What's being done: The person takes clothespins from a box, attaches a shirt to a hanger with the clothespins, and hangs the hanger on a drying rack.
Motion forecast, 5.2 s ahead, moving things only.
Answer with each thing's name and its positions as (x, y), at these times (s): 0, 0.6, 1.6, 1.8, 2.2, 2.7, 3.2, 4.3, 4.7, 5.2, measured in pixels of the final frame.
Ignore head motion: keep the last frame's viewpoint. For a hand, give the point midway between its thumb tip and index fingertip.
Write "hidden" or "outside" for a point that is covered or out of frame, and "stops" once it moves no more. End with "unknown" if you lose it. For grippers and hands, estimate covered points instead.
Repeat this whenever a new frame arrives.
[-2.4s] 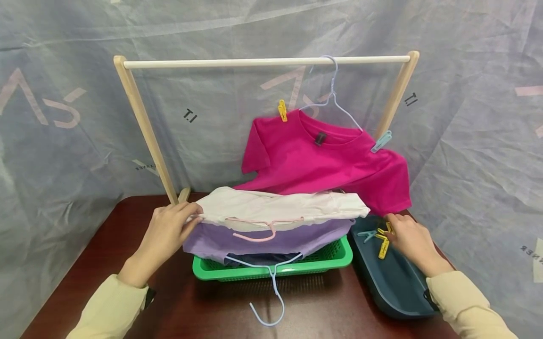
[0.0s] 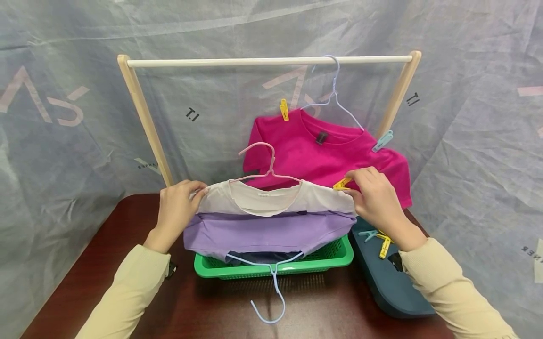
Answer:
right hand: (348, 184) (344, 183) (337, 186) (339, 186) (356, 192) (376, 207) (382, 223) (387, 244) stops

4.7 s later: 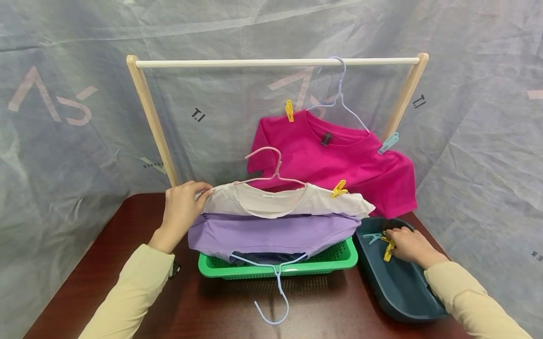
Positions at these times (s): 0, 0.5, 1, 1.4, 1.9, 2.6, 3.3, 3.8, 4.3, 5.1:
yellow clothespin: (389, 252) (388, 252) (389, 253) (390, 255) (390, 255) (389, 254) (388, 245) (386, 235) (386, 223) (352, 209)
right hand: (392, 248) (393, 250) (393, 253) (395, 255) (394, 254) (395, 254) (391, 244) (391, 237) (387, 224) (351, 210)

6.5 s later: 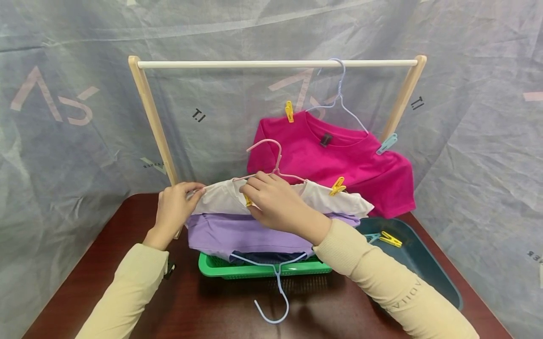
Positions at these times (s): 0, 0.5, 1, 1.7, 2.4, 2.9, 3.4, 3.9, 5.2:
white T-shirt on pink hanger: (293, 193) (293, 195) (292, 194) (292, 194) (293, 195) (293, 194) (292, 196) (271, 200) (276, 199)
yellow clothespin: (249, 200) (223, 185) (218, 181) hidden hidden hidden (218, 180) stops
right hand: (247, 199) (224, 184) (220, 179) (215, 176) (215, 181) (217, 178) (233, 186) (275, 187) (345, 193)

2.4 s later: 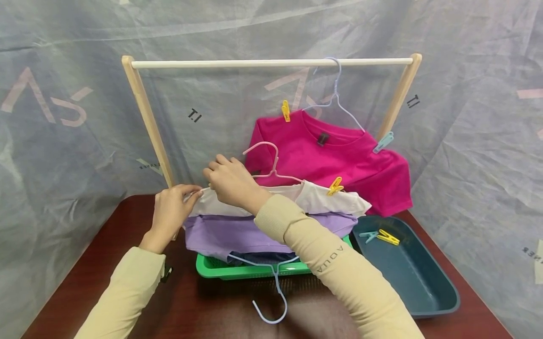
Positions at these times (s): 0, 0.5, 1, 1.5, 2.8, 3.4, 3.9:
white T-shirt on pink hanger: (290, 195) (290, 194) (290, 196) (268, 200) (273, 199) (273, 197) (276, 189)
yellow clothespin: (336, 186) (336, 186) (335, 186) (336, 186) (336, 185) (336, 182) (342, 170)
yellow clothespin: hidden hidden (215, 181) (215, 181) (215, 180) (216, 177) (220, 163)
left hand: (201, 191) (201, 191) (201, 191) (201, 191) (201, 190) (197, 189) (199, 177)
right hand: (212, 182) (214, 179) (230, 187) (272, 188) (343, 193) (346, 193) (354, 181)

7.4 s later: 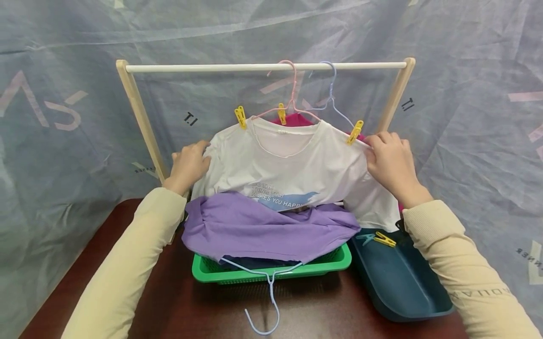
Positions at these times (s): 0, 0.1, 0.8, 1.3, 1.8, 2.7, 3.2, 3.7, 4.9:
left hand: (209, 149) (209, 155) (206, 199) (204, 224) (196, 247) (193, 248) (191, 244) stops
right hand: (369, 144) (370, 146) (394, 171) (402, 198) (401, 222) (396, 235) (394, 233) (386, 232) (381, 244)

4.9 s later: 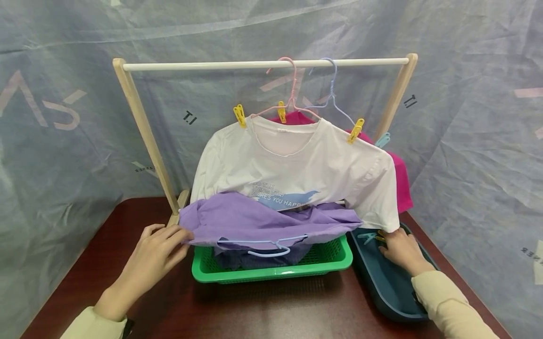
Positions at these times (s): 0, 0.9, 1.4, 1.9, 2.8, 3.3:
yellow clothespin: (381, 241) (380, 245) (379, 249) (383, 245) (404, 228) (403, 219)
left hand: (189, 243) (189, 242) (189, 234) stops
right hand: (383, 243) (383, 248) (381, 251) (382, 245) (404, 231) (406, 221)

